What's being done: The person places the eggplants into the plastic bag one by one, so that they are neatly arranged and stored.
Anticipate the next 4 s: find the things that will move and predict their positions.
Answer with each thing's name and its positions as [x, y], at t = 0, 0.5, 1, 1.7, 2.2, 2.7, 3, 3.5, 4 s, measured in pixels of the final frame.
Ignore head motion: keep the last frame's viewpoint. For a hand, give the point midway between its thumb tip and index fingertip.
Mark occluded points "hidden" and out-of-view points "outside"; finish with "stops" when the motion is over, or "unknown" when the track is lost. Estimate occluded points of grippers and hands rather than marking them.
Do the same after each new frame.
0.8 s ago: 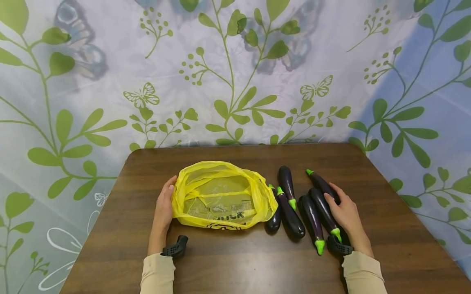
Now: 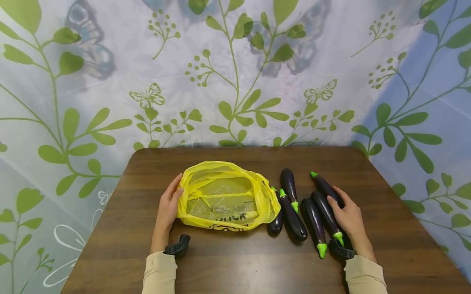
dark purple eggplant with green stem: [326, 188] [326, 188] [328, 188] [331, 186] [329, 184] [328, 183] [326, 181] [323, 179] [318, 177]
right hand: [336, 192] [337, 192] [338, 191] [340, 190] [339, 189] [337, 188] [336, 186] [332, 184] [327, 183]

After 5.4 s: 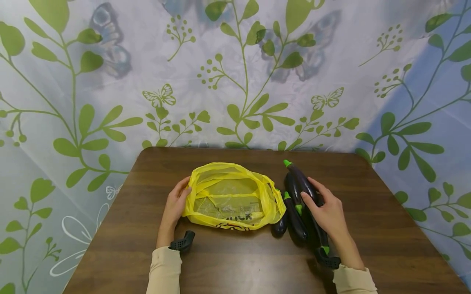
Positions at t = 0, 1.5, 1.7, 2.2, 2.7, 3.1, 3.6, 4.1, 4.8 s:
dark purple eggplant with green stem: [302, 181] [272, 184] [268, 184] [260, 186] [255, 188] [249, 188] [241, 189] [234, 191] [227, 192]
right hand: [311, 187] [279, 190] [275, 190] [268, 193] [261, 194] [255, 193] [246, 194] [239, 195] [231, 195]

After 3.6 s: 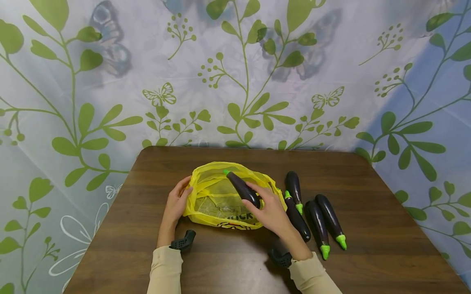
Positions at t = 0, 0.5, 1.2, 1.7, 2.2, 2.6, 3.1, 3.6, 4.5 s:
dark purple eggplant with green stem: [242, 188] [236, 190] [228, 191] [224, 192] [221, 193] [218, 194] [216, 194] [212, 196] [208, 199]
right hand: [247, 194] [240, 194] [232, 195] [228, 195] [224, 195] [221, 195] [218, 196] [216, 199] [216, 200]

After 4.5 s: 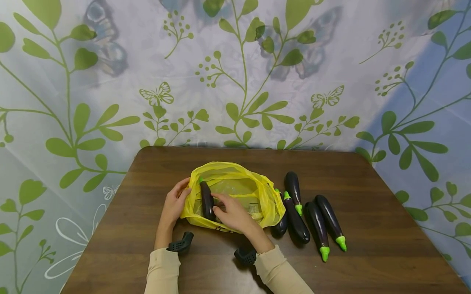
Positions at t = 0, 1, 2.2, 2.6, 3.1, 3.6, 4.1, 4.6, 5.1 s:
right hand: [214, 201] [214, 201] [228, 192] [232, 190] [239, 183] [244, 174] [259, 178] [268, 175] [277, 168]

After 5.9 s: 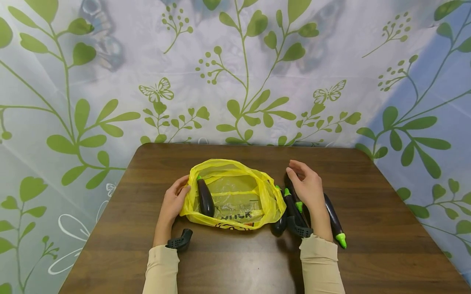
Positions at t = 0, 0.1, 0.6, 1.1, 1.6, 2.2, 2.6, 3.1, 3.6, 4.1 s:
dark purple eggplant with green stem: [290, 185] [290, 185] [290, 185] [291, 185] [291, 185] [294, 183] [294, 184] [295, 184] [296, 184] [299, 181]
right hand: [293, 165] [294, 166] [295, 171] [297, 174] [298, 176] [300, 178] [300, 179] [301, 179] [302, 179] [305, 175]

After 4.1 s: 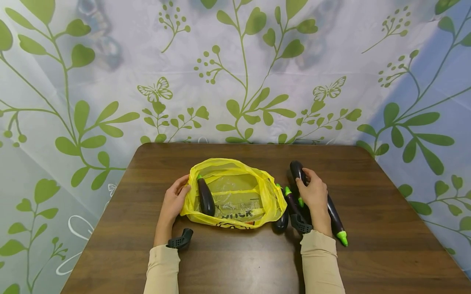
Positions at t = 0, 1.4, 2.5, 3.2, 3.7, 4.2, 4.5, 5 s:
dark purple eggplant with green stem: [298, 179] [297, 172] [287, 169] [281, 169] [275, 171] [269, 172] [266, 173] [260, 175]
right hand: [305, 173] [304, 165] [292, 162] [287, 163] [280, 165] [274, 167] [271, 168] [264, 169]

